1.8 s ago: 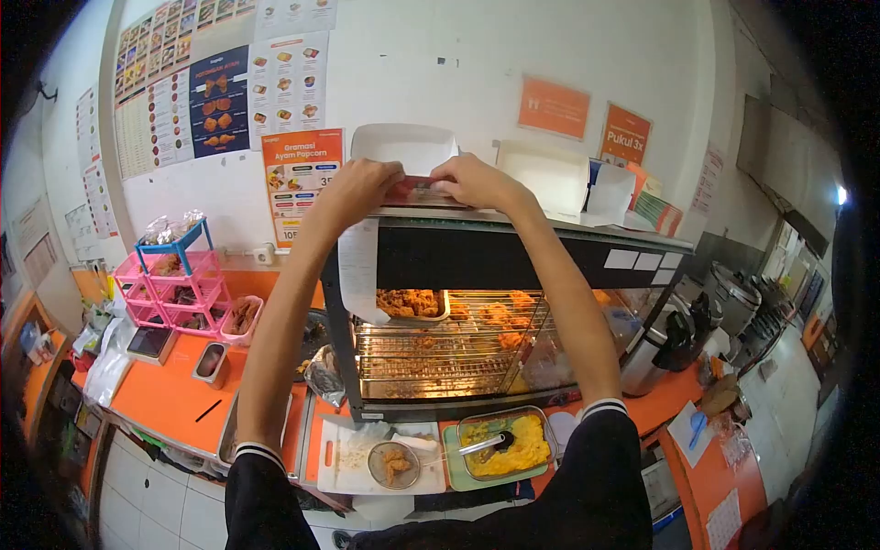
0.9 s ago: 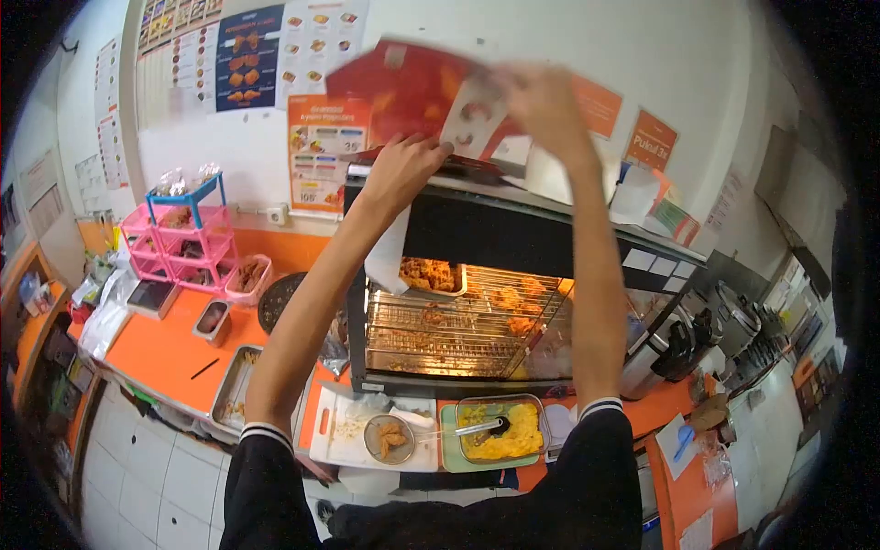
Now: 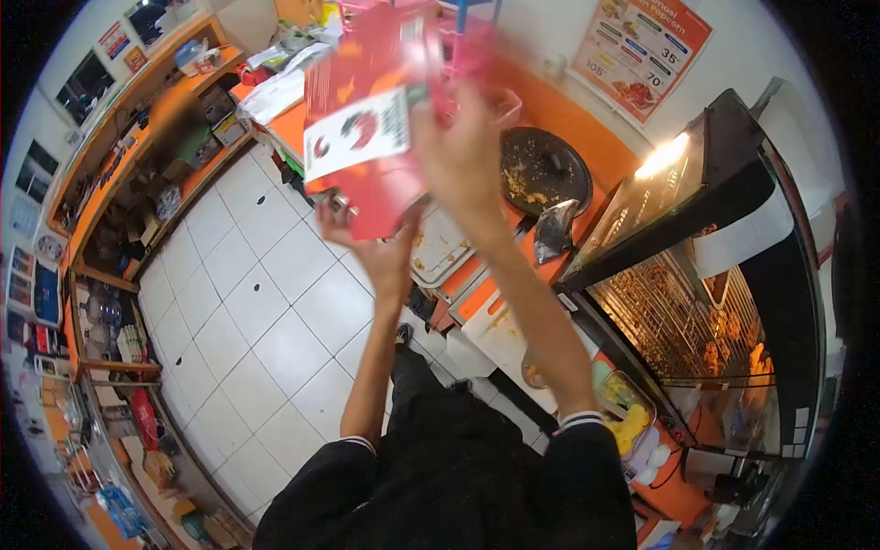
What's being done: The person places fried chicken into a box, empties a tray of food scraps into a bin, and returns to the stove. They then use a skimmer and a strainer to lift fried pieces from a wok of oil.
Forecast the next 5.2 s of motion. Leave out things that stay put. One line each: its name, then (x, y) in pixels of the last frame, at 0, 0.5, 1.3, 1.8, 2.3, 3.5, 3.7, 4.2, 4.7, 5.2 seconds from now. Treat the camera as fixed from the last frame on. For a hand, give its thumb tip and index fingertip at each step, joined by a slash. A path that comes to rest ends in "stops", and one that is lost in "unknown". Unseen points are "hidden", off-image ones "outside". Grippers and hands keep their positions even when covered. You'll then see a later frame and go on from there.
red and white takeaway box: (371, 124) (356, 191) (369, 176) (365, 181) (380, 168) (366, 168) (373, 167) (377, 171) (380, 163) (383, 166)
small wire skimmer with white handle: (533, 368) (533, 368) (543, 371) (546, 370) (497, 248) (370, 158) (376, 158) (429, 152) (517, 235) (521, 261)
fried chicken pieces: (544, 361) (544, 361) (543, 371) (543, 370) (495, 246) (365, 162) (362, 163) (377, 192) (373, 182) (370, 180)
left hand: (418, 209)/(323, 200) (321, 192)/(308, 189) (334, 178)/(348, 180) (329, 185)/(341, 183) (348, 167)/(349, 164) (343, 183)/(336, 181) (347, 183)/(342, 180) (347, 189)/(342, 185) (350, 147)/(351, 137) (359, 132)/(364, 130)
right hand: (425, 107)/(437, 99) (404, 224)/(399, 220) (614, 404)/(619, 397) (576, 430)/(582, 424) (507, 320)/(514, 314) (405, 191)/(405, 170) (419, 187)/(416, 167) (448, 216)/(460, 204) (492, 306)/(505, 301) (493, 329)/(505, 326)

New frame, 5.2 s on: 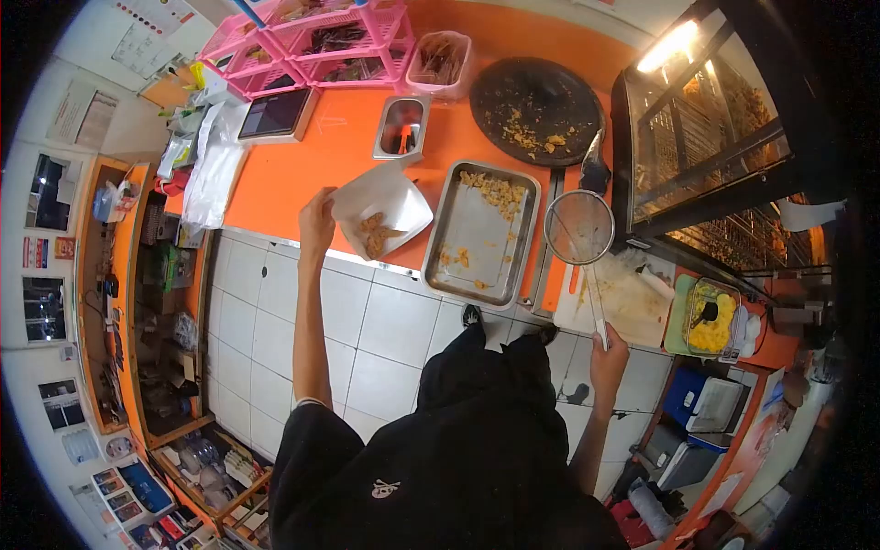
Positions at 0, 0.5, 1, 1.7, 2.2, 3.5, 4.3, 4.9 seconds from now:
red and white takeaway box: (381, 210) (353, 218) (314, 202) (330, 172) stops
small wire skimmer with white handle: (579, 227) (584, 228) (576, 234) (633, 287) (579, 255) (596, 278) stops
fried chicken pieces: (377, 234) (374, 240) (336, 222) (347, 197) stops
steel tray with fried scraps: (481, 232) (481, 232) (481, 232) (481, 232) (486, 234) (462, 237) stops
sliding glass door of food warmer: hidden hidden hidden hidden hidden (794, 272) (794, 289) (754, 229)
left hand: (333, 199)/(336, 192) (308, 230)/(306, 218) (272, 213)/(269, 202) (307, 197)/(285, 192) (438, 254)/(435, 261) (429, 261)/(431, 255) (422, 255)/(429, 251) (420, 271)/(420, 266)
right hand: (600, 336)/(607, 323) (605, 336)/(612, 324) (599, 342)/(604, 330) (653, 377)/(661, 370) (596, 357)/(599, 352) (672, 305)/(676, 298) (770, 276)/(777, 275) (712, 255)/(725, 241)

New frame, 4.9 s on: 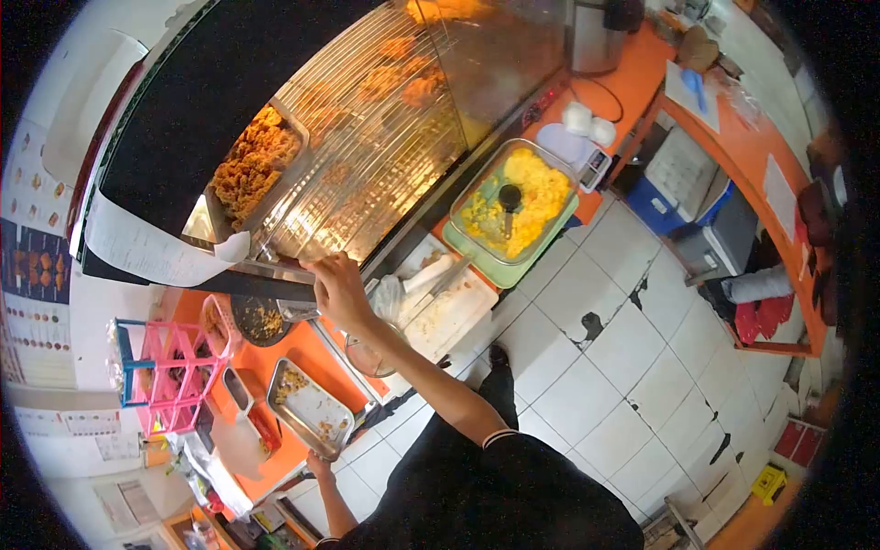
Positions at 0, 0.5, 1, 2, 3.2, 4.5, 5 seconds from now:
small wire skimmer with white handle: (371, 352) (371, 352) (371, 355) (378, 347) (349, 354) (482, 455) (668, 459)
steel tray with fried scraps: (311, 407) (310, 407) (310, 406) (309, 407) (308, 414) (460, 469) (656, 467)
sliding glass door of food warmer: (360, 158) (361, 157) (350, 173) stops
left hand: (310, 449)/(314, 444) (328, 456)/(332, 455) (337, 450)/(334, 449) (331, 448)/(334, 444) (317, 458)/(327, 444) (403, 502)/(415, 496) (630, 486)/(614, 487)
right hand: (323, 280)/(308, 265) (324, 299)/(309, 270) (440, 282)/(440, 280) (440, 278)/(438, 275) (428, 374)/(429, 365) outside/(551, 543) (679, 540)/(681, 536)

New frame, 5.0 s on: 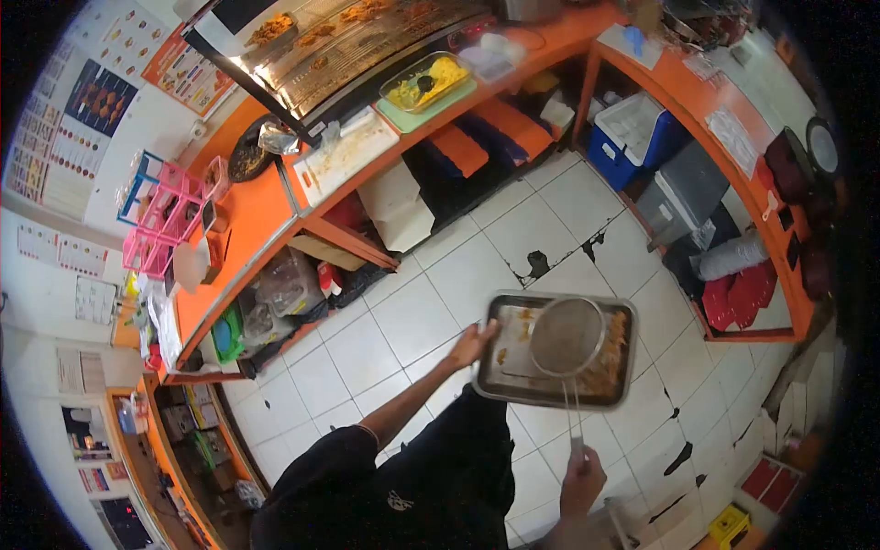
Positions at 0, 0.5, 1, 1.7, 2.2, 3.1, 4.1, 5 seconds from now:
small wire skimmer with white handle: (568, 337) (745, 390) hidden hidden hidden hidden hidden outside
steel tray with fried scraps: (554, 351) (711, 406) (779, 424) hidden hidden hidden (765, 50) (743, 22)
left hand: (496, 323)/(487, 340) (697, 367)/(681, 375) (782, 393)/(768, 397) unknown
right hand: (578, 454)/(582, 451) (722, 479)/(720, 479) (779, 478)/(776, 480) unknown

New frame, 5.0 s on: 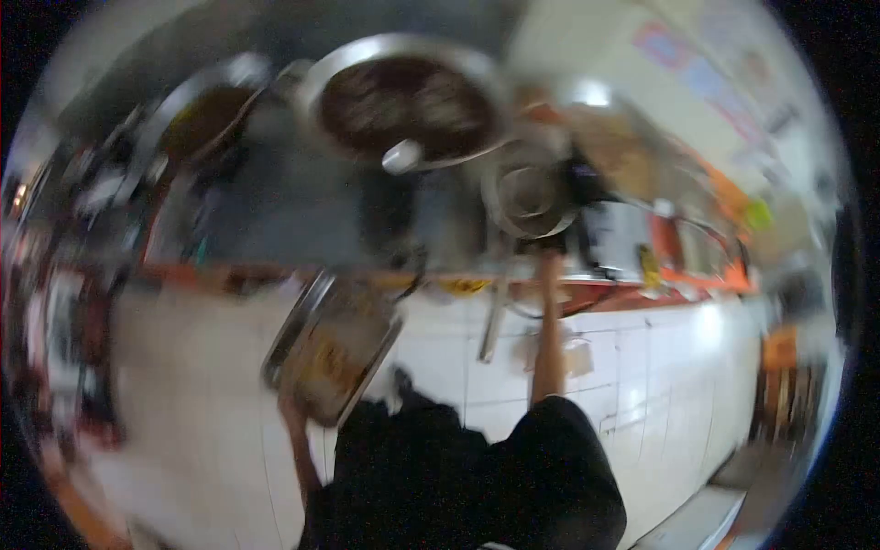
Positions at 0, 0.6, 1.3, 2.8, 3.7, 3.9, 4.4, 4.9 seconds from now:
steel tray with fried scraps: (334, 346) (336, 349) (292, 438) (235, 525) (230, 488) (227, 449) (248, 274) (261, 233)
left hand: (307, 387)/(294, 377) (295, 388)/(310, 391) (291, 467)/(313, 467) (257, 539)/(270, 532) (240, 509)/(257, 508) (227, 473)/(244, 475) (221, 309)/(234, 317) (253, 277)/(241, 264)
right hand: (537, 255)/(543, 255) (476, 301)/(474, 292) (285, 423)/(274, 417) outside (236, 511)/(230, 502) (244, 481)/(242, 471) (380, 373)/(384, 372) (416, 469)/(417, 473)

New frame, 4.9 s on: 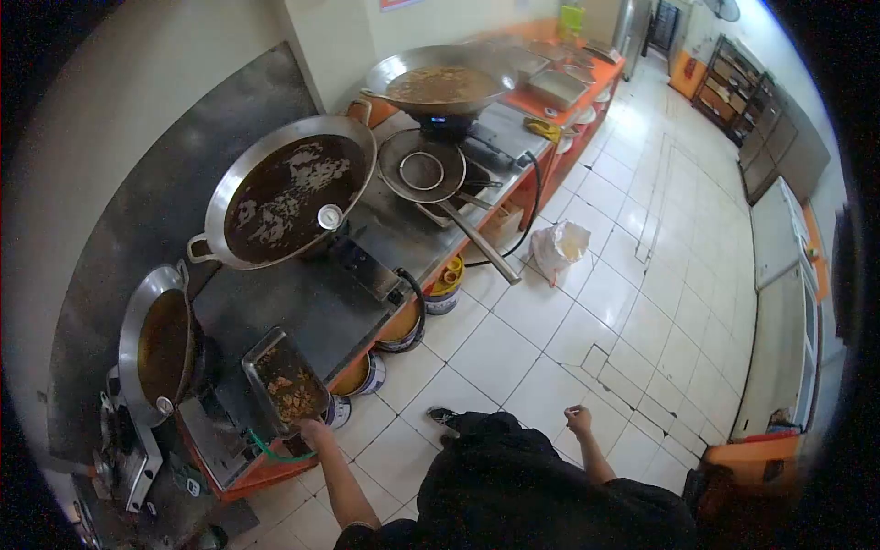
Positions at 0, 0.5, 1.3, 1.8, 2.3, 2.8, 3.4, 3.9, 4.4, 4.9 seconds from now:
steel tray with fried scraps: (286, 381) (275, 354) stops
left hand: (312, 419)/(295, 419) (379, 420)/(378, 415) (596, 294)/(593, 294) (546, 265)/(543, 268) (546, 277)/(542, 283) (597, 280)/(595, 286) (613, 305)/(614, 312) (623, 311)/(625, 315) (605, 348)/(607, 351) (576, 380)/(577, 384)
right hand: (565, 411)/(569, 413) (565, 395)/(569, 392) (600, 295)/(602, 289) (637, 300)/(632, 304) (655, 296)/(651, 301) (620, 189)/(616, 194) (609, 218)/(609, 222) (538, 161)/(536, 158) (522, 169)/(524, 171) (504, 183)/(499, 174)

